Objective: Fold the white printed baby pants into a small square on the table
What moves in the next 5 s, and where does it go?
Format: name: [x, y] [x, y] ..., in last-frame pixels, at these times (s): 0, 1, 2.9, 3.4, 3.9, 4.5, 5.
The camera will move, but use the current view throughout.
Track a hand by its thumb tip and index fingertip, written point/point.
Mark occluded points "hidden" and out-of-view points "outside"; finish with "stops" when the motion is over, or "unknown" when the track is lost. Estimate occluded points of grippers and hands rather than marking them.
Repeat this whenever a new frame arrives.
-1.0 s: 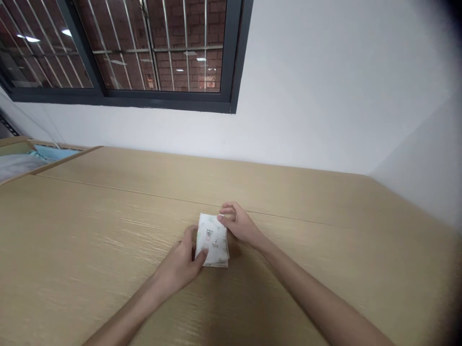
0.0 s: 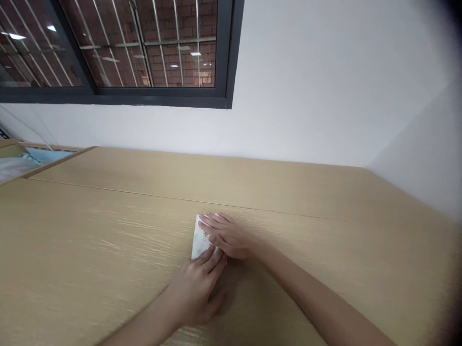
white printed baby pants: [206, 238] [210, 240] outside hidden outside [203, 272] [203, 266]
left hand: [224, 291]/[228, 259] [201, 239]/[193, 249] unknown
right hand: [209, 238]/[196, 224] [217, 226]/[213, 219] unknown

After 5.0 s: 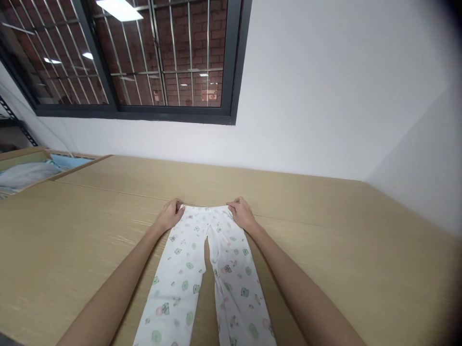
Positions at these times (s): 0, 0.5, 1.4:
left hand: [183, 207]/[181, 205] [181, 208]/[184, 209] outside/[257, 327]

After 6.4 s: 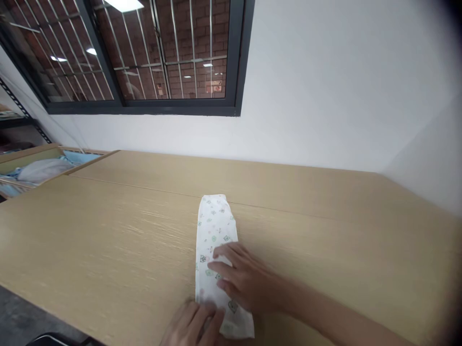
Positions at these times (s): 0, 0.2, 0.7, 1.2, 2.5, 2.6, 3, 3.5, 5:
white printed baby pants: [218, 264] [218, 261] [220, 264] [224, 270] [223, 245] [222, 243] [222, 249] [223, 249] [225, 224]
right hand: [221, 284]/[210, 271] [228, 329]/[217, 304] unknown

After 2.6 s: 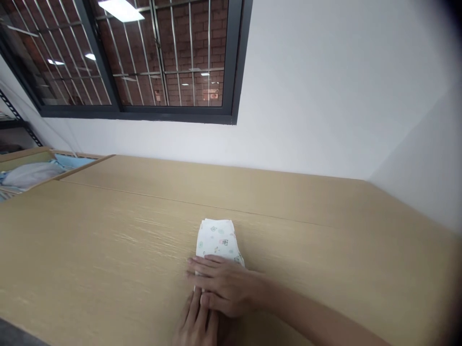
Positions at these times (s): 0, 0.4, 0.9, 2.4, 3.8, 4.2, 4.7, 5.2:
white printed baby pants: [219, 252] [219, 258] [220, 258] [222, 232] [219, 232] [223, 223] [222, 238] [219, 236]
left hand: [219, 318]/[215, 299] [218, 315]/[218, 289] [203, 294]/[213, 283] [211, 230]/[215, 219] [218, 250]/[211, 224] [207, 230]/[211, 227] [210, 246]/[209, 230] [236, 287]/[239, 264]
right hand: [203, 305]/[184, 279] [208, 249]/[197, 231] [215, 245]/[209, 230] [228, 218]/[230, 202] [226, 251]/[218, 223] [231, 223]/[227, 215] [230, 214]/[233, 210] [212, 258]/[198, 256]

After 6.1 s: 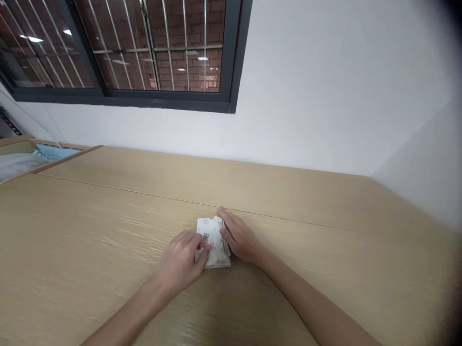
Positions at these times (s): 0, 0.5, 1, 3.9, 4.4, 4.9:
white printed baby pants: [213, 242] [213, 243] [212, 243] outside outside outside
right hand: [222, 229]/[217, 212] [222, 230]/[217, 221] [222, 230]/[218, 222] outside unknown

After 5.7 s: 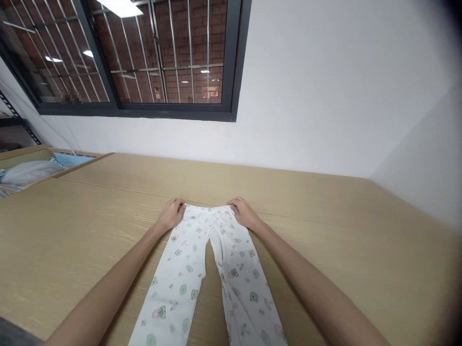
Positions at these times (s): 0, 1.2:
left hand: [185, 205]/[185, 207] outside/[262, 332]

